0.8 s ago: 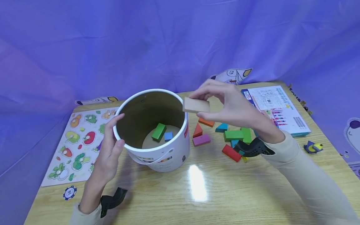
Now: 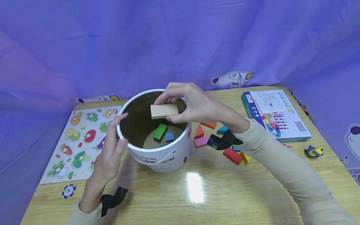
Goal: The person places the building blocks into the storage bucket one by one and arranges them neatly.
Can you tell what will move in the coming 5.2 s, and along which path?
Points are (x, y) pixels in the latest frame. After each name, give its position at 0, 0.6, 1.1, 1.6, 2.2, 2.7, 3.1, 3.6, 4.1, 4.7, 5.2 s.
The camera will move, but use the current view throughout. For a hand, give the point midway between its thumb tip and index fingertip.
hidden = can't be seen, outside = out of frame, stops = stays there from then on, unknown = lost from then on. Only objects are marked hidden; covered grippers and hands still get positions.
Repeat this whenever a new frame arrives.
plain wooden rectangular block: (164, 111) (163, 114) (160, 129) (158, 145) (158, 145) (158, 145) (158, 145) (158, 145) (158, 145) (158, 145) hidden
yellow triangular block: (246, 159) (246, 159) (246, 159) (246, 159) (246, 159) (249, 156) (250, 160) (247, 147) (191, 108) (158, 118) (166, 142)
right hand: (160, 113) (159, 116) (158, 116) (175, 108) (231, 127) (243, 155) (243, 160) (242, 146) (187, 110) (154, 110) (160, 112)

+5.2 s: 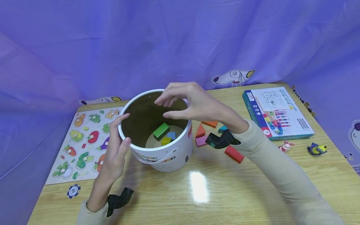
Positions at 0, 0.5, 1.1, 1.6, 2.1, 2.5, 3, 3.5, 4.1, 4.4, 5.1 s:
green rectangular block: (235, 136) (235, 136) (236, 136) (237, 136) (239, 128) (208, 100) (161, 112) (177, 130) stops
right hand: (160, 111) (213, 114) (233, 135) (231, 136) (233, 128) (204, 102) (155, 114) (158, 112) (209, 115) (231, 139) (231, 156)

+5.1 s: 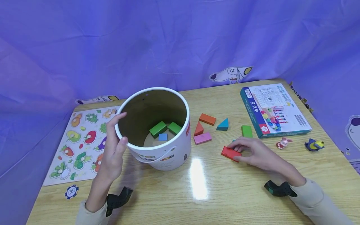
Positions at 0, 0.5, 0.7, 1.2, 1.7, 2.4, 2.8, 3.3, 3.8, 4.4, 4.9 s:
red rectangular block: (231, 154) (230, 160) (226, 156) (194, 108) (154, 105) hidden hidden hidden hidden hidden hidden
teal square block: (237, 144) (237, 144) (237, 144) (237, 144) (237, 144) (237, 144) (237, 144) (237, 144) (232, 147) (232, 146) (217, 117)
right hand: (229, 153) (225, 161) (222, 156) (191, 110) (151, 105) (185, 106) (225, 119) (235, 142) (226, 146) (228, 145) (214, 119)

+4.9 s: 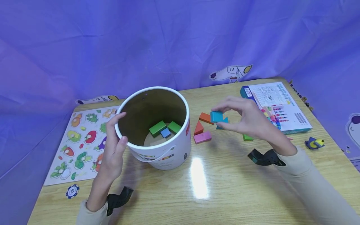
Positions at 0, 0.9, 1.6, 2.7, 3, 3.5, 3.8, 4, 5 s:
teal square block: (217, 116) (160, 110) (169, 136) stops
pink rectangular block: (202, 137) (202, 137) (202, 137) (202, 137) (205, 140) (215, 122) (211, 101) (185, 102) hidden
right hand: (214, 119) (157, 112) (205, 114) (199, 138) (201, 141) (211, 124) (206, 104) (181, 105) (166, 109)

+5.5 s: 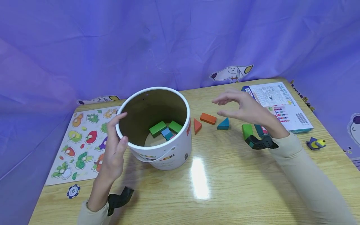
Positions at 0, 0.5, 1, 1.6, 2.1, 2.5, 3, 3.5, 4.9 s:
teal triangular block: (224, 124) (225, 124) (224, 125) (192, 94) (154, 110) (164, 134) stops
orange triangular block: (197, 126) (197, 126) (197, 126) (197, 126) (197, 126) (197, 126) (197, 126) (197, 126) (211, 97)
right hand: (214, 107) (223, 124) (223, 125) (190, 97) (151, 113) (157, 112) (188, 97) (199, 118) (207, 99)

